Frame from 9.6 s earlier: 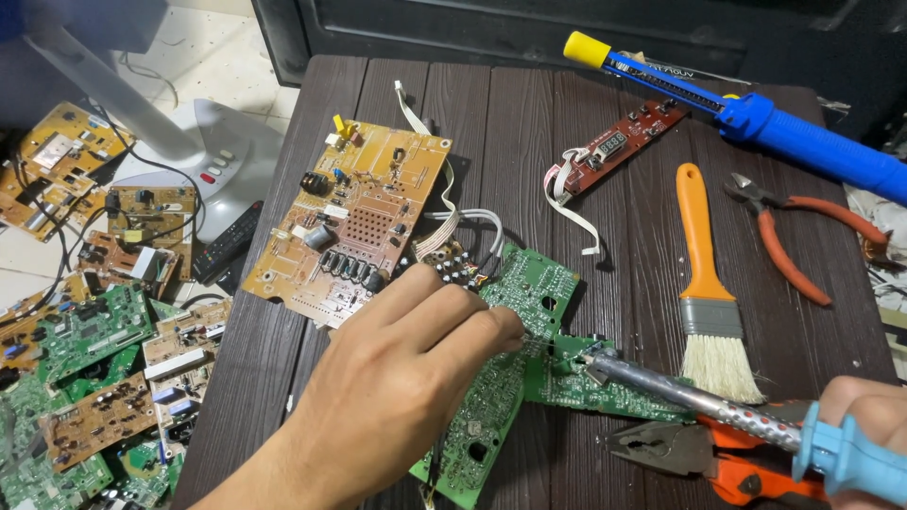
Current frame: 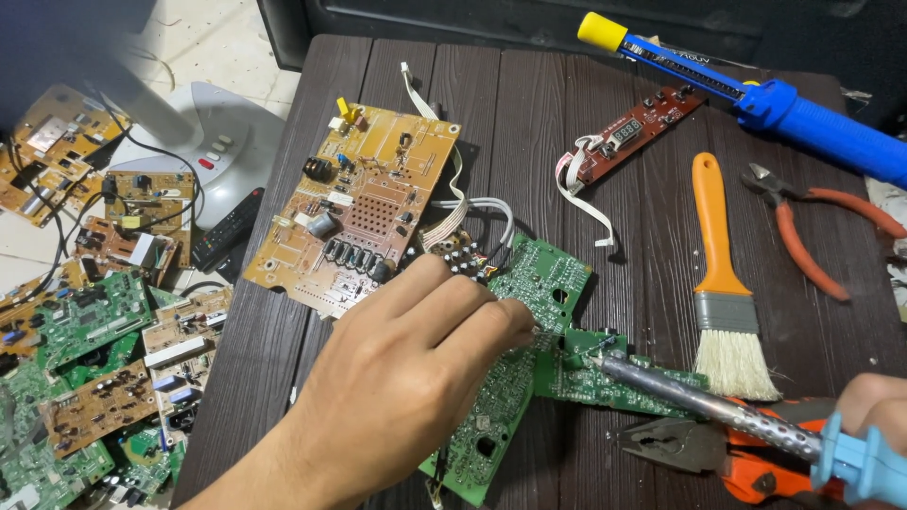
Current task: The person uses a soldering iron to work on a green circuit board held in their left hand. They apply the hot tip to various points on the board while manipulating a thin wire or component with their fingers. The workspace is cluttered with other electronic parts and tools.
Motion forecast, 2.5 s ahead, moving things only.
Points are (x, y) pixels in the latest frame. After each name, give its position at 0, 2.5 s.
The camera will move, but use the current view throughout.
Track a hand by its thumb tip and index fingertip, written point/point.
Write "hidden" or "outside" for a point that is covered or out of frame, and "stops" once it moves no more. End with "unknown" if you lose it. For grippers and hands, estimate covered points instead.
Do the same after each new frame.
left hand: (514, 320)/(512, 323) (559, 392)/(561, 358)

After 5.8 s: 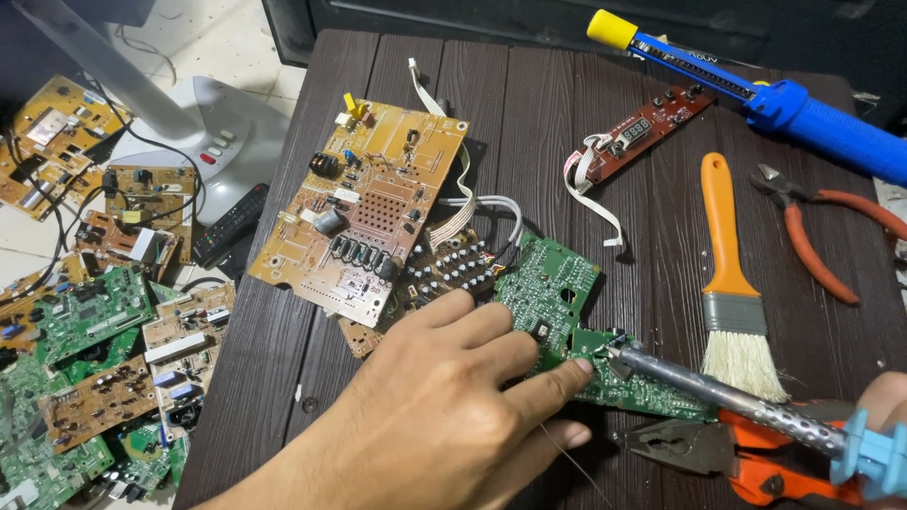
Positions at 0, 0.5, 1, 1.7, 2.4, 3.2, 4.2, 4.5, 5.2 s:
light blue soldering iron: hidden hidden (862, 402) outside outside outside outside outside outside
thin solder wire: (570, 458) (568, 454) (577, 446) (574, 384) (440, 418) (269, 463) hidden hidden outside
left hand: (593, 431)/(580, 368) (592, 428)/(579, 366) (584, 384)/(531, 391) (583, 379)/(583, 351) outside outside/(280, 473) (348, 492)/(327, 467) outside outside

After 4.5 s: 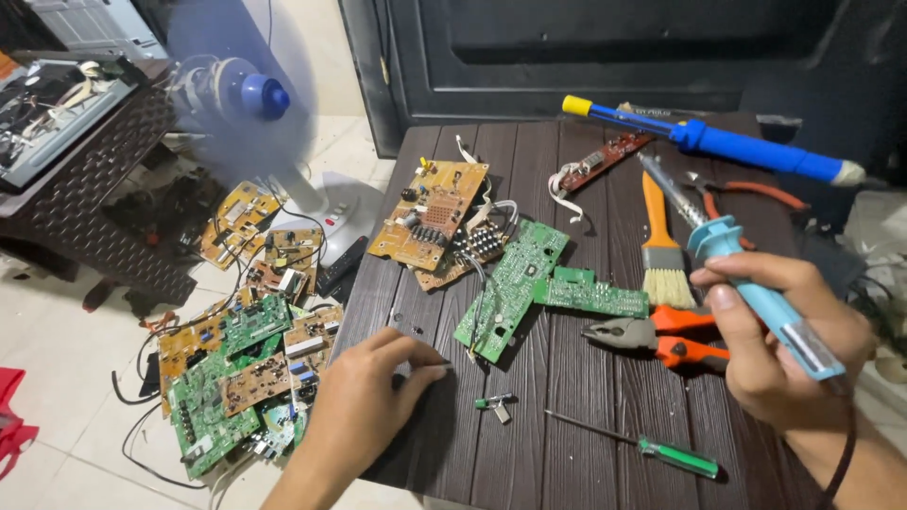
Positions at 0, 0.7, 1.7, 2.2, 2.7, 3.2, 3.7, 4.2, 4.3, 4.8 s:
light blue soldering iron: (713, 237) (706, 243) (716, 238) (699, 239) (655, 184) (659, 212) (692, 298) (696, 249) (690, 268) (750, 342)
thin solder wire: hidden (464, 439) (527, 435) (551, 348) (572, 274) (583, 280) (577, 296) (569, 314) (572, 313) (567, 300)
small green circuit board piece: (493, 402) (493, 402) (528, 379) (586, 273) stops
left hand: (442, 370)/(437, 366) (465, 385)/(467, 381) (520, 387)/(520, 377) (576, 282)/(577, 277) (567, 274)/(577, 264) (574, 273)/(580, 261) (568, 274)/(570, 272) (570, 263)/(569, 263) stops
right hand: (725, 283)/(723, 264) (719, 285)/(719, 268) (719, 290)/(718, 267) (701, 286)/(693, 269) (656, 241)/(666, 215) (684, 237)/(677, 230) (760, 314)/(725, 333) (715, 298)/(716, 293) (732, 307)/(717, 308) (780, 360)/(808, 384)

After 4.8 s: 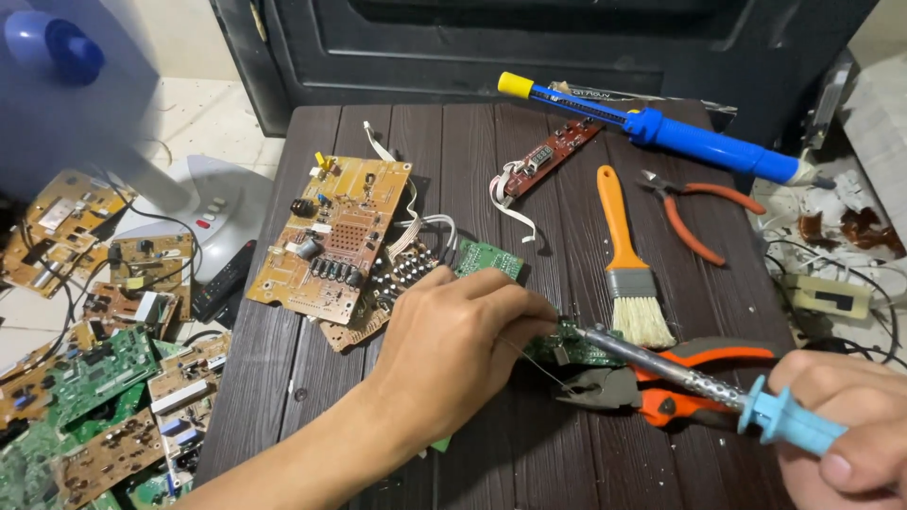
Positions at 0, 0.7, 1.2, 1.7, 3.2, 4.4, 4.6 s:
light blue soldering iron: (754, 407) (731, 409) (725, 408) (724, 406) (728, 407) (736, 401) (738, 391)
small green circuit board piece: (564, 330) (568, 332) (569, 332) (568, 333) (566, 334) (568, 326) (548, 321)
left hand: (540, 318)/(543, 318) (555, 325)/(550, 317) (556, 325)/(549, 321) (557, 324)/(550, 320) (557, 322)/(550, 316) (554, 330)/(555, 312) (545, 334)/(546, 315)
right hand: (792, 430)/(834, 469) (753, 423)/(805, 467) (755, 425)/(809, 467) (761, 423)/(808, 466) (753, 430)/(801, 465) (765, 417)/(818, 459) (773, 400)/(818, 450)

